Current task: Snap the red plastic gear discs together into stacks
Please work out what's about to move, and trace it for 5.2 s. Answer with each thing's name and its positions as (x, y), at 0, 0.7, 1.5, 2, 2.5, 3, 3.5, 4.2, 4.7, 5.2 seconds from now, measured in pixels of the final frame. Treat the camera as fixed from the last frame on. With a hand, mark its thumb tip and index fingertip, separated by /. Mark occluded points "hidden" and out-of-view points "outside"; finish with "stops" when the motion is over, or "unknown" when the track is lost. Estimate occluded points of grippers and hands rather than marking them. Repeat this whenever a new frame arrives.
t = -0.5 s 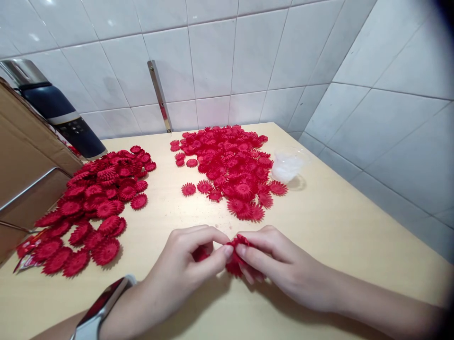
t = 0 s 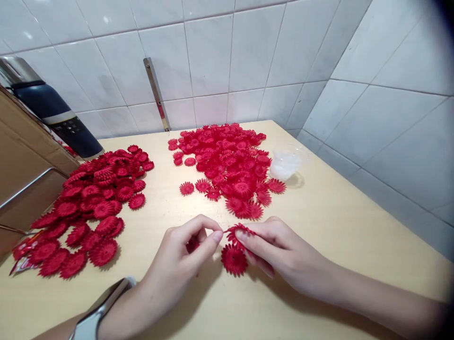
red gear disc: (239, 235) (237, 249) (237, 248) (236, 246) (237, 238) (238, 236) (237, 238) (239, 243) (238, 240) (240, 229)
small bunch of red plastic pieces: (193, 245) (199, 249) (200, 251) (198, 248) (194, 244) (196, 245) (192, 241) (195, 245) (195, 246) (199, 247)
left hand: (221, 235)/(223, 245) (229, 242)/(227, 267) (232, 245)/(229, 271) (226, 239)/(227, 262) (225, 233)/(220, 241) (228, 236)/(229, 238) (222, 232)/(221, 236) (230, 241)/(233, 251) (230, 241)/(234, 240) (234, 243)/(234, 256)
right hand: (233, 235)/(260, 271) (238, 248)/(248, 280) (231, 246)/(237, 278) (234, 247)/(239, 279) (229, 240)/(245, 272) (233, 237)/(258, 271) (234, 243)/(248, 275) (234, 247)/(254, 270) (234, 241)/(246, 275) (247, 232)/(224, 214)

